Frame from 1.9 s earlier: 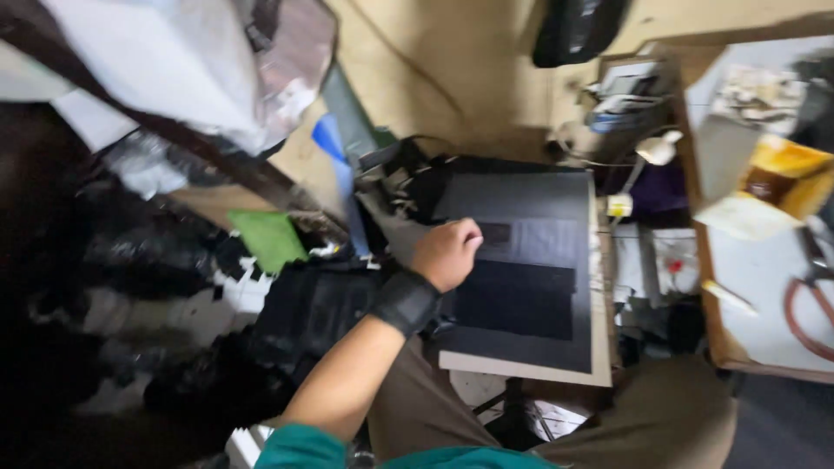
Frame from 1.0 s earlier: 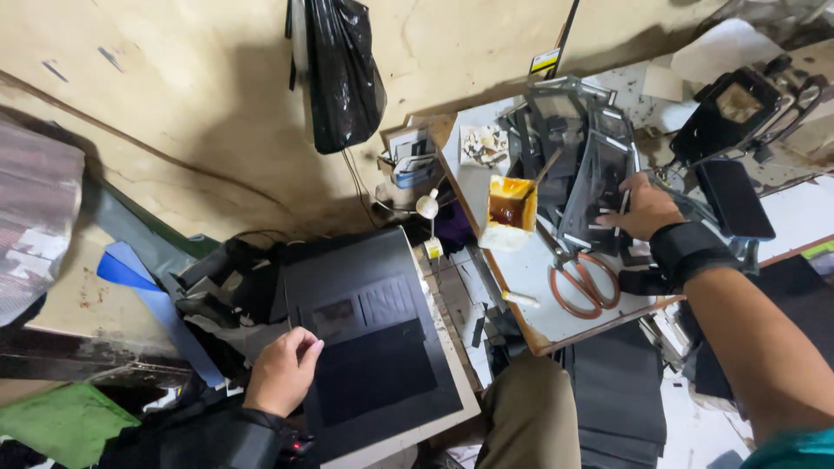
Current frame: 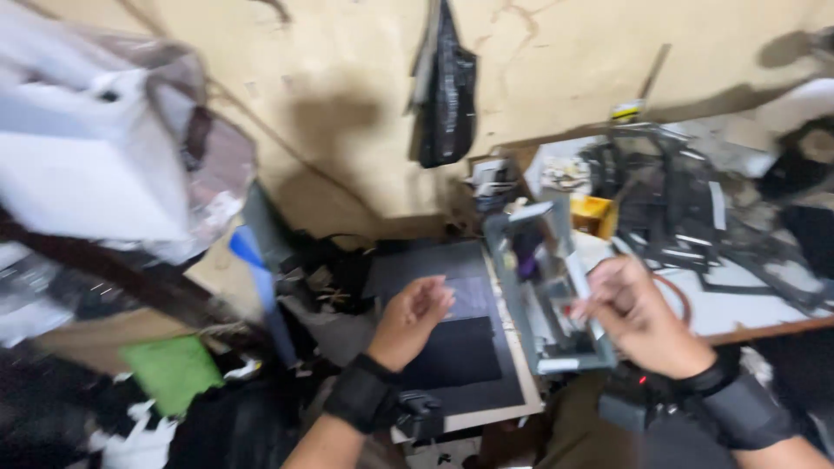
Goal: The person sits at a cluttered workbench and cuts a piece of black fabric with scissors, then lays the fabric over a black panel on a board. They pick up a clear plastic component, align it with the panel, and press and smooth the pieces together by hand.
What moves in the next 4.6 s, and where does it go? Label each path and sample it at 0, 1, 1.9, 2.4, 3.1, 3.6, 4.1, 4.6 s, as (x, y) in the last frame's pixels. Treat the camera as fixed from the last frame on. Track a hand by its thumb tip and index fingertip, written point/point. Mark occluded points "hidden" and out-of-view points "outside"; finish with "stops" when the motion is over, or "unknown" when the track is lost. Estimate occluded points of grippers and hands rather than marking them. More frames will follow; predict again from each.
clear plastic window pocket with black border: (547, 287) (429, 370) (436, 381) (436, 374) (442, 379) (402, 327) (405, 328) (402, 301)
long white tape backing strip: (577, 276) (443, 377) (453, 388) (455, 374) (461, 373) (422, 332) (437, 325) (435, 301)
short white tape backing strip: (558, 365) hidden hidden hidden hidden hidden (427, 394) hidden
left hand: (446, 304)/(444, 286) (428, 338)/(436, 328) (432, 338)/(442, 328) (425, 335)/(433, 321) (436, 334)/(445, 319) (386, 301)/(392, 290) (384, 317)/(399, 293) (433, 361)/(444, 341)
right hand: (590, 305)/(599, 284) (444, 334)/(439, 322) (445, 340)/(447, 331) (461, 339)/(458, 338) (451, 321)/(448, 322) (490, 412)/(487, 420) (465, 356)/(477, 342) (460, 353)/(454, 340)

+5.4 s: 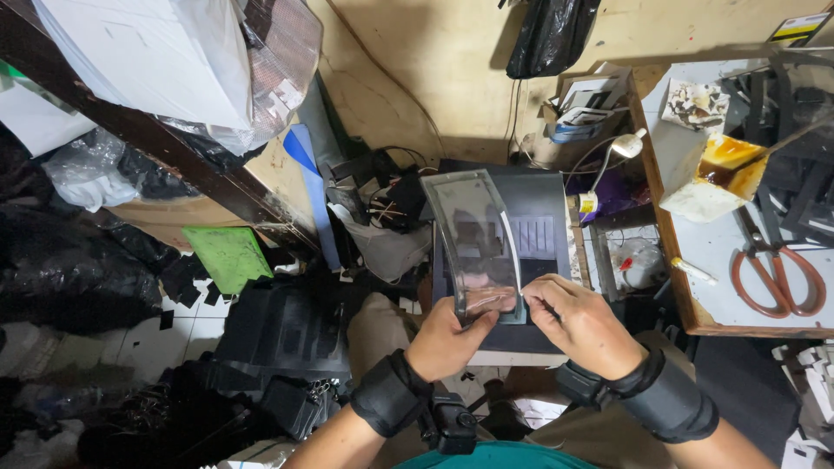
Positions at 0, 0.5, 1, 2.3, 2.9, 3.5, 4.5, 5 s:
clear plastic window pocket with black border: (474, 244) (475, 247) (478, 260) (480, 272) (481, 276) (488, 259) (478, 257) (462, 245)
long white tape backing strip: (511, 250) (511, 253) (511, 265) (513, 275) (515, 278) (624, 255) hidden hidden
left hand: (498, 309)/(515, 297) (500, 316)/(514, 296) (496, 320)/(511, 295) (495, 325)/(514, 302) (495, 326)/(513, 303) (477, 323)/(490, 302) (497, 313)/(503, 295) (501, 317)/(487, 327)
right hand: (533, 299)/(525, 301) (538, 303)/(522, 302) (542, 312)/(528, 302) (544, 307)/(530, 312) (536, 316)/(524, 312) (659, 276)/(652, 277) (524, 305)/(526, 289) (520, 326)/(510, 306)

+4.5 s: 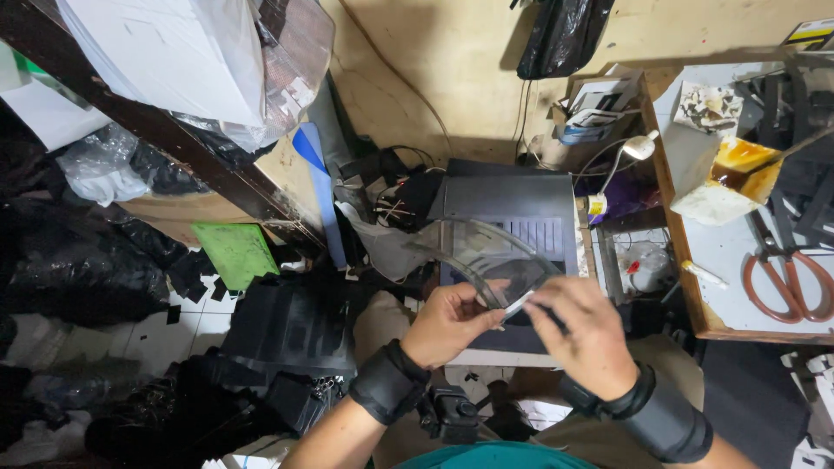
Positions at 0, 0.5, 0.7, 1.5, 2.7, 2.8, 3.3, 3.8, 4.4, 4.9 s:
clear plastic window pocket with black border: (485, 261) (469, 248) (469, 254) (474, 262) (476, 270) (476, 269) (477, 271) (478, 273) (485, 281) (480, 272)
left hand: (504, 316)/(510, 299) (508, 321)/(493, 330) (507, 323)/(496, 331) (506, 323)/(504, 325) (506, 325)/(510, 303) (506, 325)/(505, 320) (506, 327)/(510, 312) (505, 324)/(509, 297) (502, 320)/(504, 312) (505, 325)/(509, 313)
right hand: (531, 309)/(533, 293) (526, 331)/(516, 311) (526, 331)/(515, 311) (524, 333)/(514, 314) (525, 335)/(512, 319) (526, 336)/(512, 320) (522, 334)/(512, 322) (521, 334)/(513, 323) (535, 322)/(529, 319) (523, 326)/(512, 320)

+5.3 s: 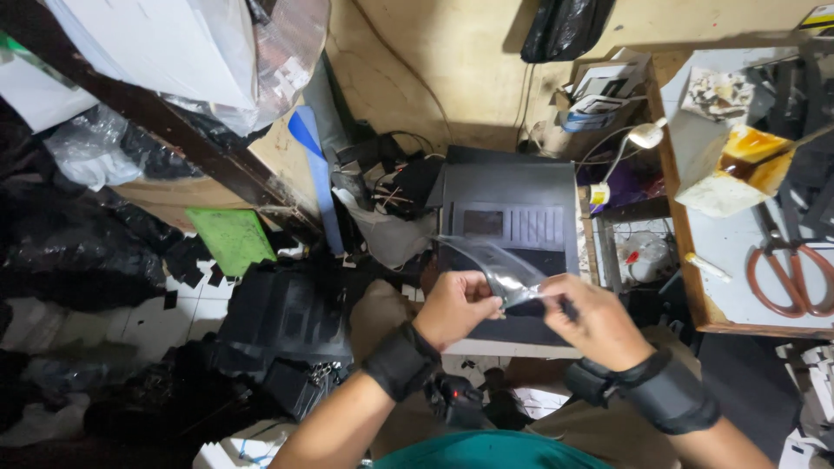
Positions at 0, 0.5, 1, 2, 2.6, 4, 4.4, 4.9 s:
clear plastic window pocket with black border: (495, 267) (493, 256) (526, 258) (671, 265) (687, 265) (520, 309) stops
short white tape backing strip: (524, 294) (552, 303) (582, 312) (582, 312) hidden hidden hidden hidden
left hand: (504, 304)/(504, 303) (496, 282)/(501, 275) (508, 266)/(509, 270) (550, 306)/(548, 291) (600, 347)/(585, 346) (460, 293)/(451, 305) stops
right hand: (553, 307)/(544, 299) (552, 345)/(556, 318) (607, 281)/(592, 263) (729, 290)/(740, 281) (744, 298)/(751, 289) (584, 308)/(584, 296) stops

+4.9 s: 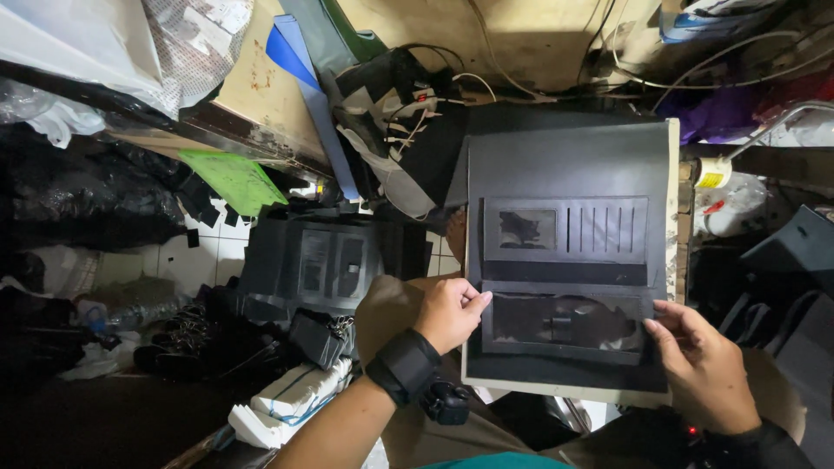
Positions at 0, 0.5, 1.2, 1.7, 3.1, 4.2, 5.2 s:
clear plastic window pocket with black border: (567, 323) (560, 322) (553, 327) (548, 326) (559, 319) (544, 313) (573, 311)
left hand: (488, 295)/(476, 309) (486, 296)/(473, 308) (486, 301)/(471, 318) (480, 300)/(473, 308) (493, 293)/(475, 304) (484, 323)/(479, 282) (491, 307)/(498, 272)
right hand: (652, 327)/(651, 307) (640, 329)/(648, 305) (641, 330)/(636, 308) (633, 326)/(627, 309) (645, 322)/(638, 297) (617, 338)/(626, 297) (640, 332)/(665, 295)

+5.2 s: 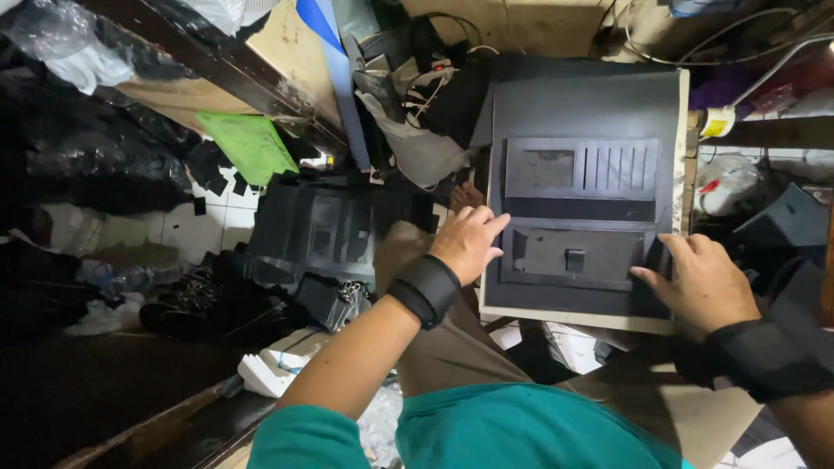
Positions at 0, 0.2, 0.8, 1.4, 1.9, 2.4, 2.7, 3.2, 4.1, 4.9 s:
clear plastic window pocket with black border: (576, 255) (578, 255) (569, 260) (574, 255) (579, 258) (566, 260) (555, 260) stops
left hand: (497, 252)/(507, 217) (508, 271)/(513, 221) (503, 278)/(507, 225) (558, 286)/(569, 230) (572, 291)/(581, 230) (526, 281)/(521, 237) (497, 276)/(493, 225) (496, 281)/(491, 231) (493, 290)/(493, 246) (517, 209)/(519, 204)
right hand: (638, 275)/(663, 241) (639, 273)/(664, 240) (648, 277)/(669, 234) (620, 276)/(629, 237) (617, 280)/(630, 237) (621, 282)/(634, 235) (622, 280)/(636, 234) (621, 285)/(632, 238) (620, 294)/(629, 244) (623, 284)/(628, 234)

